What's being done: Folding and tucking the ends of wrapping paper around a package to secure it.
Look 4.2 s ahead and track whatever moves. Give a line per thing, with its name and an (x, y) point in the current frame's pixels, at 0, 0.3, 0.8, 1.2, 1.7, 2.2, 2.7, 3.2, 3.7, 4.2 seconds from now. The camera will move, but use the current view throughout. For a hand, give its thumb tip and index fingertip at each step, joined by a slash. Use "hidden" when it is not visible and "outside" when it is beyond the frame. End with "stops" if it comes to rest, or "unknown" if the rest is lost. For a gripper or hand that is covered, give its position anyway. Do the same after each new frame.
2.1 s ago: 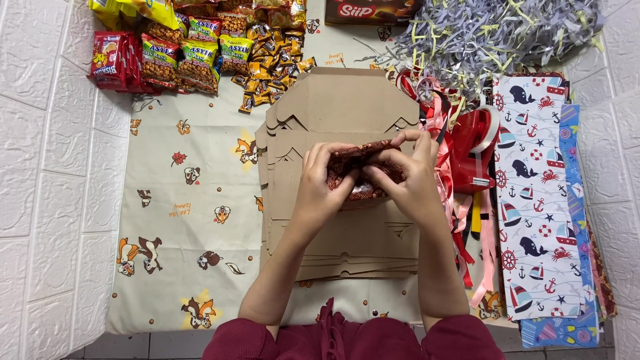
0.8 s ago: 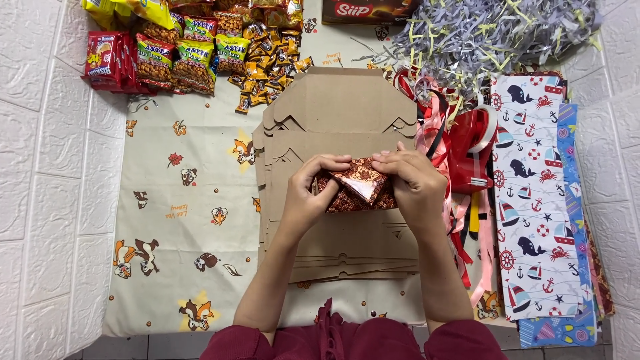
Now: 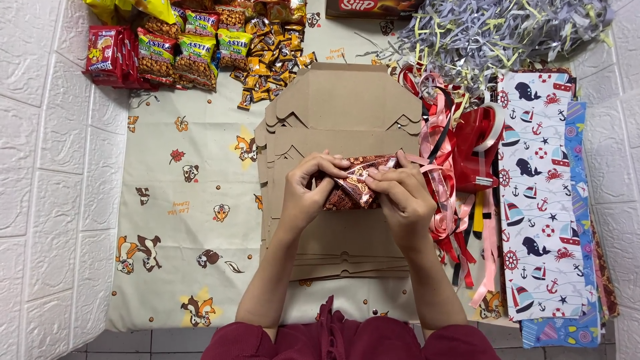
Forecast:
left hand: (337, 176)/(347, 175) (338, 185)/(342, 155) (350, 194)/(342, 170) (344, 193)/(343, 179) (342, 193)/(349, 184) (340, 192)/(349, 190) (343, 192)/(353, 197) stops
right hand: (369, 175)/(367, 180) (371, 172)/(367, 180) (373, 175)/(369, 181) (363, 192)/(355, 193) (374, 199)/(357, 199) (360, 207)/(356, 204) (398, 184)/(398, 155) (368, 212)/(386, 166) (370, 208)/(385, 178) (407, 171)/(409, 148)

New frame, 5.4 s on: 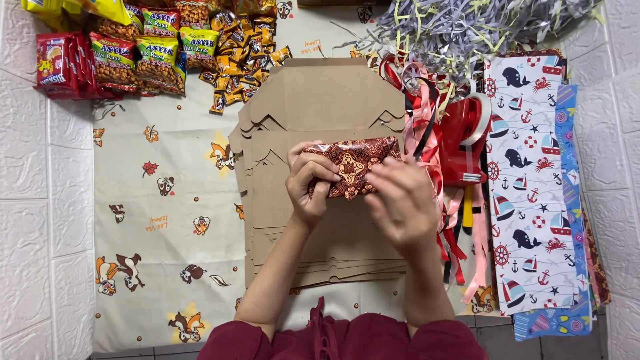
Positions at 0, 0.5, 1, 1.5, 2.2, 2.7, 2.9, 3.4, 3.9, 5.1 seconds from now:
package wrapped in red-brown batik paper: (353, 167) (353, 165) (353, 165) (349, 163) (350, 154) (353, 154) (352, 151) (356, 159) (356, 161) (343, 178)
left hand: (330, 177)/(339, 182) (332, 175)/(327, 149) (308, 199)/(299, 140) (336, 187)/(297, 139) (330, 183)/(306, 150) (333, 185)/(316, 151) (332, 182)/(317, 149) (331, 188)/(321, 146) (329, 187)/(331, 154) (326, 186)/(327, 157)
right hand: (364, 194)/(366, 176) (341, 191)/(338, 178) (340, 193)/(338, 176) (378, 155)/(388, 130) (363, 171)/(390, 122) (364, 175)/(391, 131) (366, 180)/(375, 174) (360, 185)/(362, 191) (361, 187)/(363, 193) (317, 140)/(327, 124)

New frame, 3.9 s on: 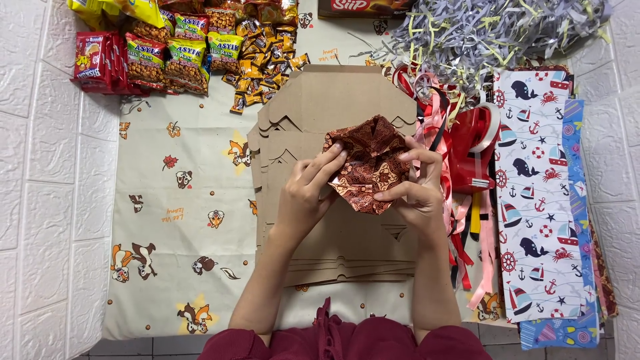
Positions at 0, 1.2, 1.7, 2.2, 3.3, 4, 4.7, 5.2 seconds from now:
package wrapped in red-brown batik paper: (371, 163) (358, 178) (362, 175) (363, 170) (394, 153) (374, 160) (376, 165) (374, 171)
left hand: (342, 188)/(347, 155) (339, 186)/(343, 157) (344, 182)/(344, 157) (349, 180)/(348, 151) (359, 184)/(354, 173) (360, 190)/(352, 161) (367, 214)/(354, 165) (345, 155)/(348, 145)
right hand: (374, 188)/(377, 193) (335, 139)/(346, 124) (341, 126)/(348, 129) (333, 127)/(350, 118) (334, 129)/(332, 139) (387, 146)/(379, 117) (369, 155)/(367, 131) (367, 156)/(367, 137)

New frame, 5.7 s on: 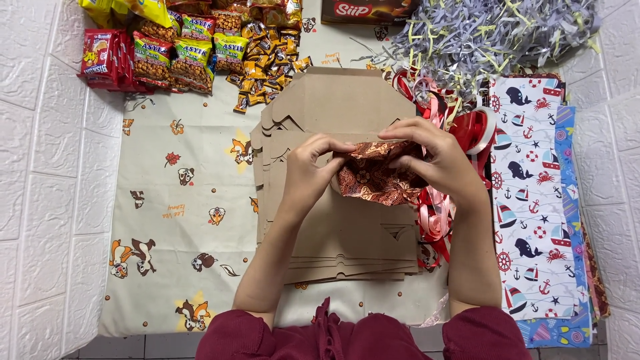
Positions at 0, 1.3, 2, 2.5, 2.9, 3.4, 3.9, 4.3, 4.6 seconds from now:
left hand: (348, 157)/(354, 150) (345, 178)/(347, 149) (372, 174)/(389, 174) (373, 180)/(385, 182) (372, 185)/(388, 185) (377, 203)/(367, 194) (376, 196)/(381, 178) (379, 196)/(360, 183) (371, 190)/(355, 186)
right hand: (390, 161)/(382, 138) (396, 155)/(399, 166) (396, 158)/(399, 166) (413, 234)/(400, 191) (399, 205)/(391, 209) (391, 179)/(395, 159) (380, 188)/(389, 154) (379, 167)/(383, 164) (372, 163)/(375, 158)

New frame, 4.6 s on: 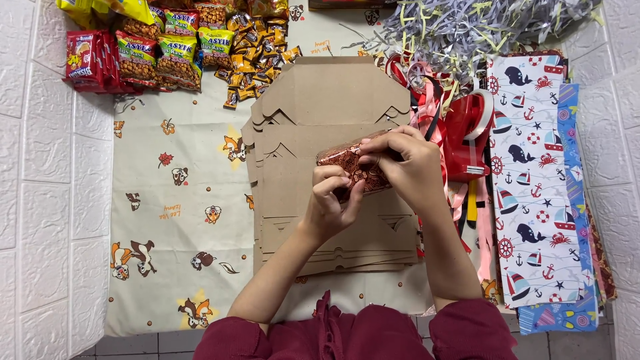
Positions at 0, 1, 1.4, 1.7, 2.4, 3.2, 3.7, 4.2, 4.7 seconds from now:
package wrapped in red-brown batik paper: (362, 165) (360, 168) (359, 170) (363, 170) (365, 148) (364, 134) (363, 141) stops
left hand: (361, 184)/(344, 180) (298, 175)/(296, 171) (359, 186)/(352, 153) (362, 176)/(355, 154) (361, 164)/(345, 131) (347, 170)/(321, 124) (360, 172)/(353, 117) (350, 162)/(358, 137) (350, 163)/(357, 140)
right hand: (361, 155)/(364, 150) (361, 160)/(363, 153) (363, 165)/(365, 156) (366, 159)/(366, 149) (360, 197)/(392, 153) (397, 173)/(370, 143) (362, 170)/(370, 148) (357, 161)/(355, 160) (356, 162)/(354, 163)

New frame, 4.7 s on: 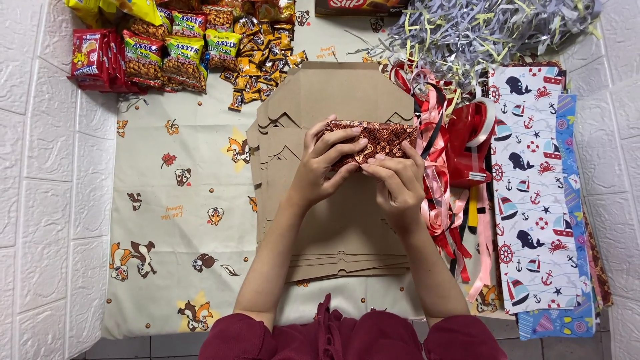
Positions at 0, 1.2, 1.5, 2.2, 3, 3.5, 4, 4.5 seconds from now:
piece of clear tape: hidden hidden hidden hidden (476, 189) (484, 193) (396, 200) (368, 174)
left hand: (360, 166)/(367, 144) (367, 161)/(363, 148) (371, 166)/(365, 148) (370, 165)/(363, 151) stops
right hand: (366, 166)/(364, 166) (375, 163)/(378, 162) (478, 153)/(486, 143) (489, 155)/(492, 161) (476, 182)/(477, 190) (485, 195)/(489, 193) (394, 198)/(399, 195) (371, 172)/(372, 171)

